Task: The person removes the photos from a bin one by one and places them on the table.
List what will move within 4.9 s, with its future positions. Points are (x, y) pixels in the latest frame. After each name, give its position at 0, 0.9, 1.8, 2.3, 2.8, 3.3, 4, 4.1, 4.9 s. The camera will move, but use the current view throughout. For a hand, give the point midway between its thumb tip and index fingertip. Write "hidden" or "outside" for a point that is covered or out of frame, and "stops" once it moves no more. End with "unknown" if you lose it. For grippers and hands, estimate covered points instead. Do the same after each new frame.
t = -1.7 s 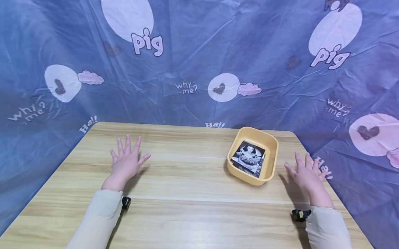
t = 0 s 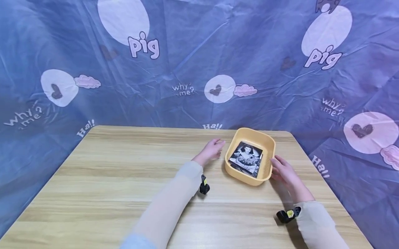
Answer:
yellow plastic bin: (250, 157) (243, 158) (196, 164) (182, 167) stops
black-and-white portrait photo of a woman: (246, 157) (239, 158) (193, 165) (179, 166) (180, 166) (180, 166) (177, 165) (177, 164) (178, 154)
left hand: (228, 141) (228, 149) (178, 161) (163, 165) stops
right hand: (279, 158) (269, 159) (222, 164) (208, 165) (205, 149) (192, 159) (189, 164) (190, 164) (193, 154)

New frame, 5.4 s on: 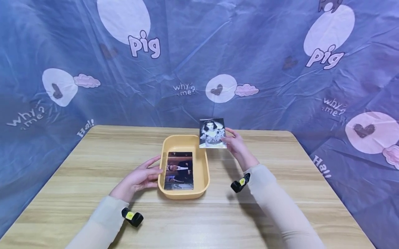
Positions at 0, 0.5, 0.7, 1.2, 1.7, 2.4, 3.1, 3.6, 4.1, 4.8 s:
black-and-white portrait photo of a woman: (213, 133) (216, 138) (215, 140) stops
dark photo of a man in a suit: (179, 171) (179, 171) (179, 171) (179, 171) (179, 171) (179, 171) (178, 171) (177, 171) (178, 167) (182, 154)
right hand: (227, 135) (230, 140) (228, 141) (229, 141) (231, 136) (204, 141) (189, 165) (188, 169) (191, 165) (197, 154)

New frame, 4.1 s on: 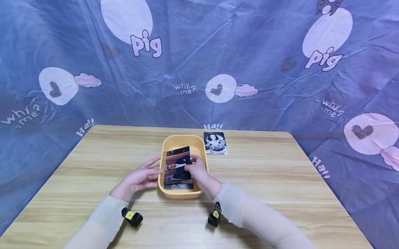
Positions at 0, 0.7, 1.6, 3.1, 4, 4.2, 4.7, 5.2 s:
dark photo of a man in a suit: (178, 165) (182, 152) (237, 134) (238, 142) stops
right hand: (191, 164) (196, 153) (251, 138) (253, 145) (229, 129) (214, 136) (191, 159) (189, 165)

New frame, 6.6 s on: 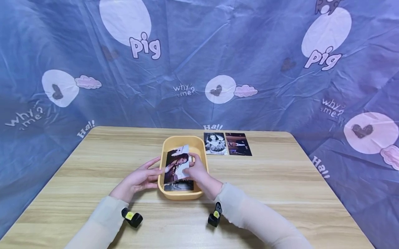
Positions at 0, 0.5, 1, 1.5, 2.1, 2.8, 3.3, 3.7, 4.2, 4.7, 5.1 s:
color photo of a woman with white background: (177, 164) (182, 152) (226, 134) (263, 136) (263, 143) stops
black-and-white photo with a white gown: (179, 185) (179, 185) (179, 185) (179, 185) (179, 185) (179, 185) (179, 185) (179, 185) (179, 185) (179, 185) (176, 169)
right hand: (189, 164) (198, 154) (241, 137) (276, 140) (278, 147) (279, 148) (276, 137) (250, 128) (203, 142) (187, 163) (189, 166)

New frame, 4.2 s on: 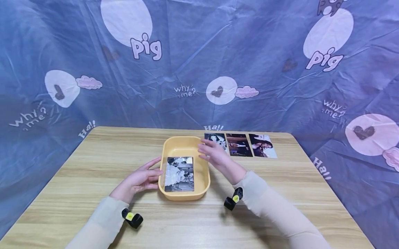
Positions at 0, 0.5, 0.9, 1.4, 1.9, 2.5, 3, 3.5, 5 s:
black-and-white photo with a white gown: (180, 174) (180, 174) (179, 173) (179, 173) (178, 174) (178, 170) (178, 169) (187, 156) hidden
right hand: (204, 143) (188, 165) (190, 167) (191, 170) (191, 170) (189, 168) (190, 165) (200, 155) unknown

